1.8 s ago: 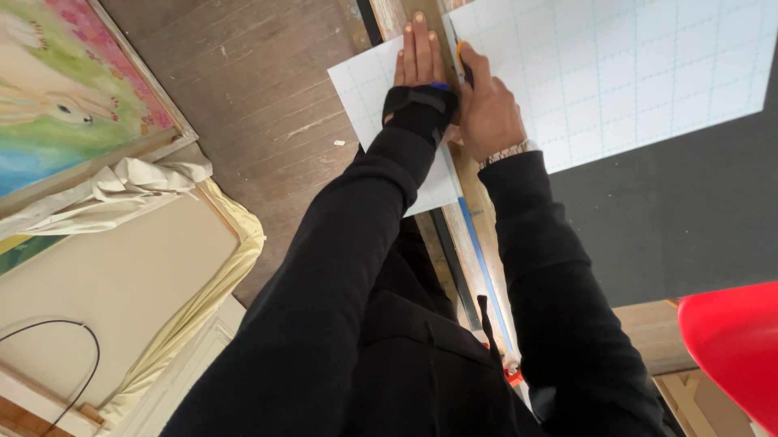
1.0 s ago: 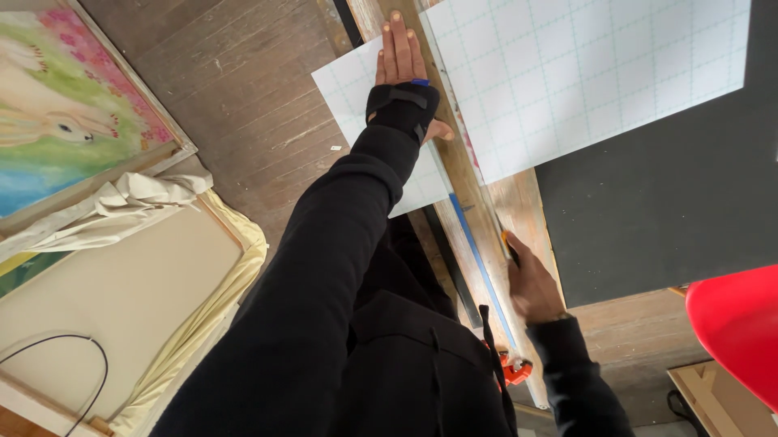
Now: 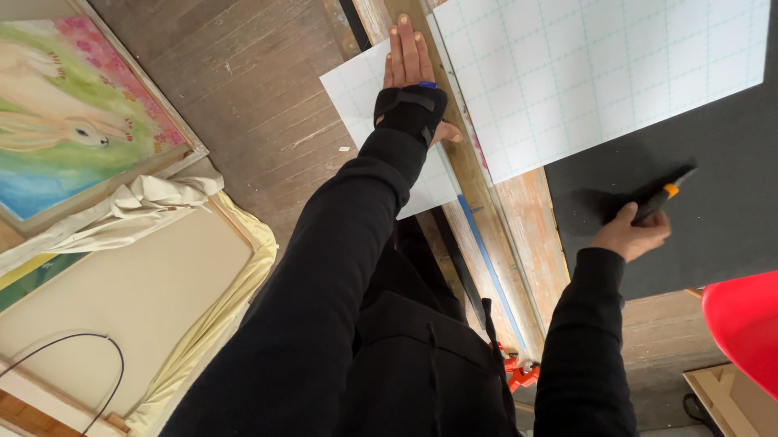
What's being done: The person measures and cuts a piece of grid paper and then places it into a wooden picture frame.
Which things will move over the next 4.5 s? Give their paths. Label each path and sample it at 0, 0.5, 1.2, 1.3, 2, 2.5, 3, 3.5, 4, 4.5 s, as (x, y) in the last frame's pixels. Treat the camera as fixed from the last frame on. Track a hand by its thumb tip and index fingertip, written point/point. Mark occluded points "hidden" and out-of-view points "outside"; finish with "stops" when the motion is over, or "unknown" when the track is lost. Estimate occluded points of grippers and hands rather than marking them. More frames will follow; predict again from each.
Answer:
orange and black utility knife: (656, 200) (569, 213) stops
small white grid sheet: (359, 103) (359, 103) (359, 103) (359, 103) (393, 178) (348, 221) (404, 315) (648, 183) outside hidden
left hand: (461, 137)/(412, 30) (457, 136)/(412, 30) (377, 70)/(397, 26) (364, 48)/(389, 12) (370, 25)/(386, 13) (356, 0)/outside outside outside outside outside
right hand: (635, 206)/(659, 212) (460, 249)/(460, 245) (397, 228)/(391, 222) (391, 227)/(387, 220) (384, 221)/(379, 217) (330, 263)/(326, 257) (336, 334)/(336, 330) (463, 241)/(460, 235) (760, 58)/(746, 51) outside/(773, 18)

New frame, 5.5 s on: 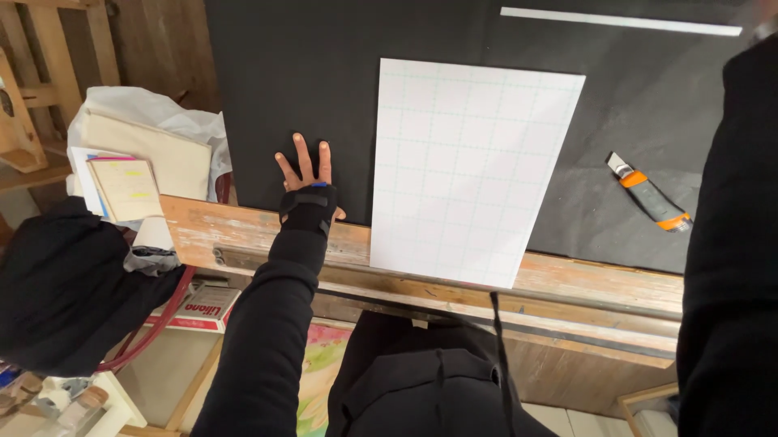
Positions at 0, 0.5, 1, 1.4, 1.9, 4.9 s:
wooden picture frame: hidden (661, 51) (483, 120) (480, 123) (479, 121) (471, 132)
left hand: (347, 218)/(326, 143) (345, 218)/(325, 142) (349, 216)/(329, 140) (339, 213)/(322, 139) (459, 136)/(455, 54) (471, 224)/(483, 211)

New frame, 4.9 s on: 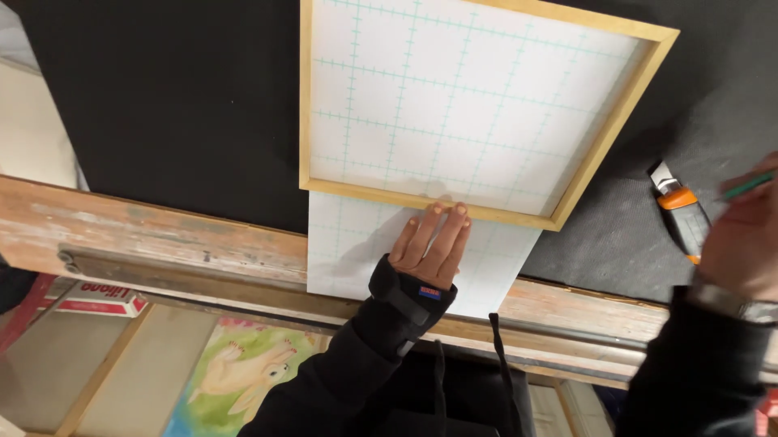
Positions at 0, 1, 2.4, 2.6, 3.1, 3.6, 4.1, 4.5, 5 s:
green pencil: (749, 185) (397, 145) (415, 170) (458, 171) (544, 185) (478, 180) (287, 165) (370, 122) hidden
left hand: (447, 233)/(465, 218) (416, 236)/(431, 210) (433, 242)/(441, 214) (433, 247)/(443, 212) (439, 252)/(447, 213) (436, 252)/(439, 211) (431, 259)/(434, 214) (430, 249)/(432, 209) (397, 240)/(376, 177)
right hand: (762, 200)/(750, 191) (399, 148)/(409, 141) (413, 175)/(428, 165) (449, 179)/(467, 167) (530, 194)/(547, 177) (475, 189)/(489, 175) (315, 156)/(326, 146) (378, 125)/(391, 89) (658, 178)/(670, 170)

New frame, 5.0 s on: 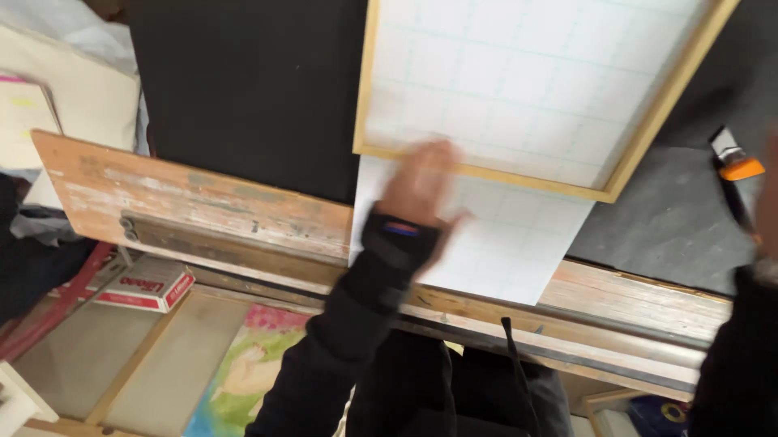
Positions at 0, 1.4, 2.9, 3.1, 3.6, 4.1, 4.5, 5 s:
large white grid sheet: (504, 127) (486, 122) (497, 239) (510, 317) (510, 319) (532, 239) (562, 229) (614, 140)
left hand: (467, 218)/(454, 149) outside (325, 288)/(341, 222) (368, 372)/(402, 347) outside (358, 308)/(361, 259) (391, 292)/(395, 248) (343, 214)/(344, 197)
right hand: (737, 163)/(751, 155) (556, 200)/(593, 187) (536, 376)/(566, 341) outside/(621, 419) outside (576, 364)/(594, 348) (701, 302)/(713, 276) outside

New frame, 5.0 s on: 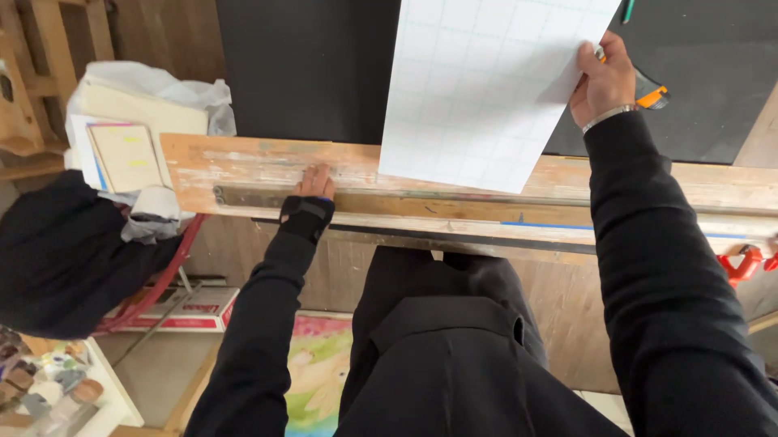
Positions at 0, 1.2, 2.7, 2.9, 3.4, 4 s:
large white grid sheet: (484, 79) (466, 92) (452, 161) (452, 160) (440, 162) (435, 167)
right hand: (588, 43)/(590, 32) (543, 63)/(545, 54) (527, 110)/(533, 77) (527, 109)/(533, 75) (495, 246)/(492, 256) (460, 253)/(457, 251)

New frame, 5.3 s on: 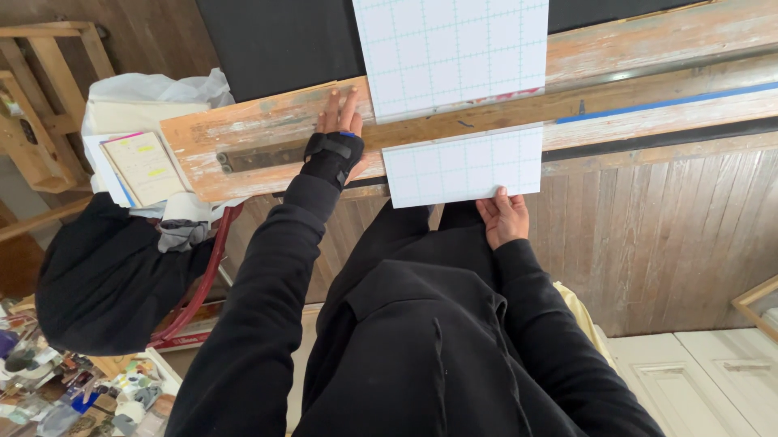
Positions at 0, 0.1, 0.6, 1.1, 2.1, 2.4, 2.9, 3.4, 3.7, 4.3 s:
left hand: (364, 154)/(355, 122) (364, 154)/(354, 122) (362, 152)/(356, 127) (362, 154)/(355, 126) (351, 137)/(354, 130) (357, 128)/(358, 117) (358, 135)/(356, 98) (358, 128)/(359, 117) (357, 136)/(358, 124) (361, 136)/(361, 127)
right hand: (504, 189)/(501, 187) (504, 189)/(501, 187) (492, 190)/(490, 187) (492, 190)/(494, 184) (496, 189)/(493, 187) (505, 200)/(508, 213) (517, 127)/(547, 58) (547, 173)/(557, 180) (528, 231)/(535, 227) (517, 228)/(524, 213)

